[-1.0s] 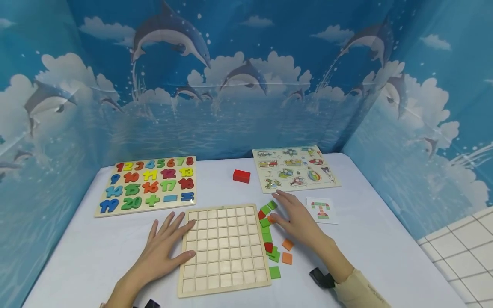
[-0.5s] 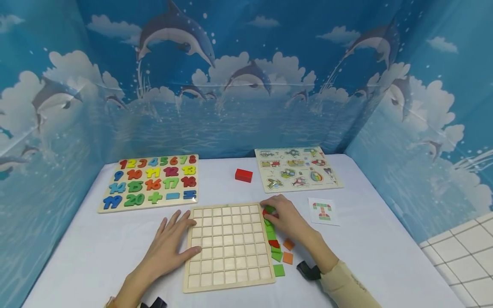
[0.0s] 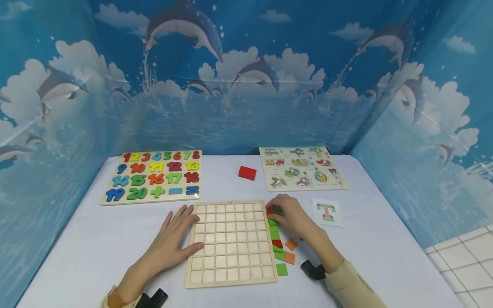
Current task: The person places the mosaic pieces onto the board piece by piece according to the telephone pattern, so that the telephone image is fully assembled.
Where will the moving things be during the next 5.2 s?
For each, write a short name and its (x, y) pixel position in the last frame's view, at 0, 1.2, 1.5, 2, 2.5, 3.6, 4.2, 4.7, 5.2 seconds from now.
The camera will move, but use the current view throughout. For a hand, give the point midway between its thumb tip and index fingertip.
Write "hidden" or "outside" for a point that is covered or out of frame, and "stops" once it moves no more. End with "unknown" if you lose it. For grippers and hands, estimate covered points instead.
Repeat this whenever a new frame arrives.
red quarter-circle tile: (269, 211) (272, 213) (272, 212) (251, 208) (223, 213) (212, 218) stops
right hand: (274, 213) (279, 215) (277, 214) (259, 209) (232, 212) (241, 208) (289, 200) (286, 204) (283, 202)

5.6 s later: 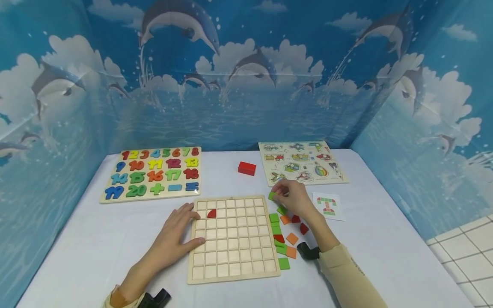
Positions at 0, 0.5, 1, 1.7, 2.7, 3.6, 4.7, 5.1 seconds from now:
green square tile: (273, 196) (245, 195) (222, 209) stops
green square tile: (273, 217) (273, 217) (273, 217) (273, 217) (273, 217) (273, 211) (235, 209) (232, 212)
right hand: (281, 194) (253, 193) (230, 206) (233, 204) (277, 210) (279, 212) (242, 208) (240, 209)

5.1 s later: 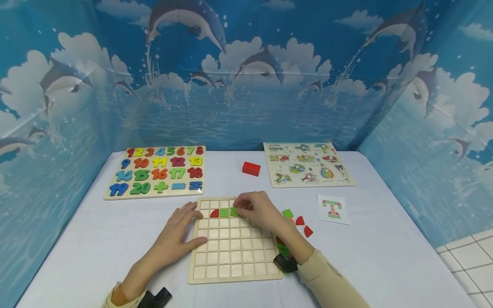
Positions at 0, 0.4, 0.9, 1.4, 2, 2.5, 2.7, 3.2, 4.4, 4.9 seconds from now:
green square tile: (287, 214) (287, 214) (287, 214) (287, 214) (287, 214) (289, 213) (289, 213) (267, 204) (244, 211) (245, 212)
right hand: (243, 210) (241, 210) (242, 212) (269, 206) (294, 211) (296, 214) (296, 213) (275, 204) (253, 209) (255, 210)

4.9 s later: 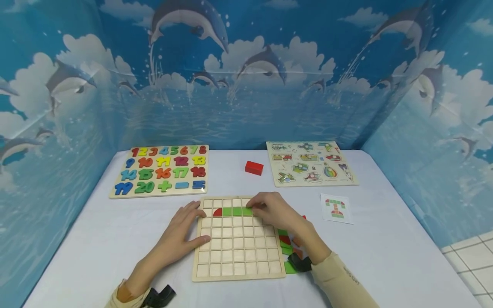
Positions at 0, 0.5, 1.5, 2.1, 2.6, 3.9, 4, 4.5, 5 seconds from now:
red quarter-circle tile: (303, 218) (303, 219) (303, 220) (305, 219) (313, 213) (256, 213) stops
right hand: (258, 209) (281, 208) (309, 219) (310, 220) (312, 215) (264, 208) (264, 209) (263, 210) (258, 212)

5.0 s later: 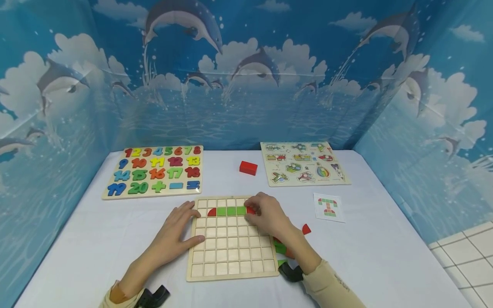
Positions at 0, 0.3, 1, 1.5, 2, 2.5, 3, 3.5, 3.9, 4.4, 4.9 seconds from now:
green square tile: (274, 222) (274, 222) (274, 222) (275, 221) (276, 217) (256, 218) (253, 219) stops
right hand: (252, 212) (249, 214) (279, 218) (280, 224) (279, 220) (262, 217) (258, 218) (259, 222) (269, 218) (281, 231) (282, 231)

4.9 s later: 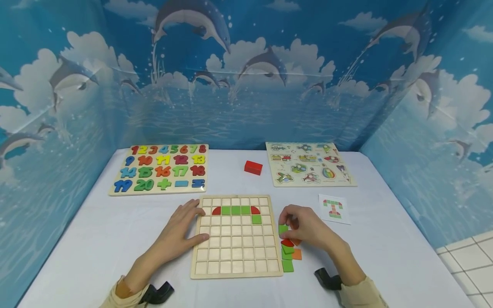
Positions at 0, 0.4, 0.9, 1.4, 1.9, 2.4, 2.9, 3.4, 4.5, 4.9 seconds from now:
green square tile: (283, 229) (283, 227) (267, 211) (233, 216) (217, 218) stops
right hand: (287, 231) (289, 226) (275, 211) (240, 213) (223, 215) (219, 222) (224, 220) (258, 215) (300, 225) (299, 227)

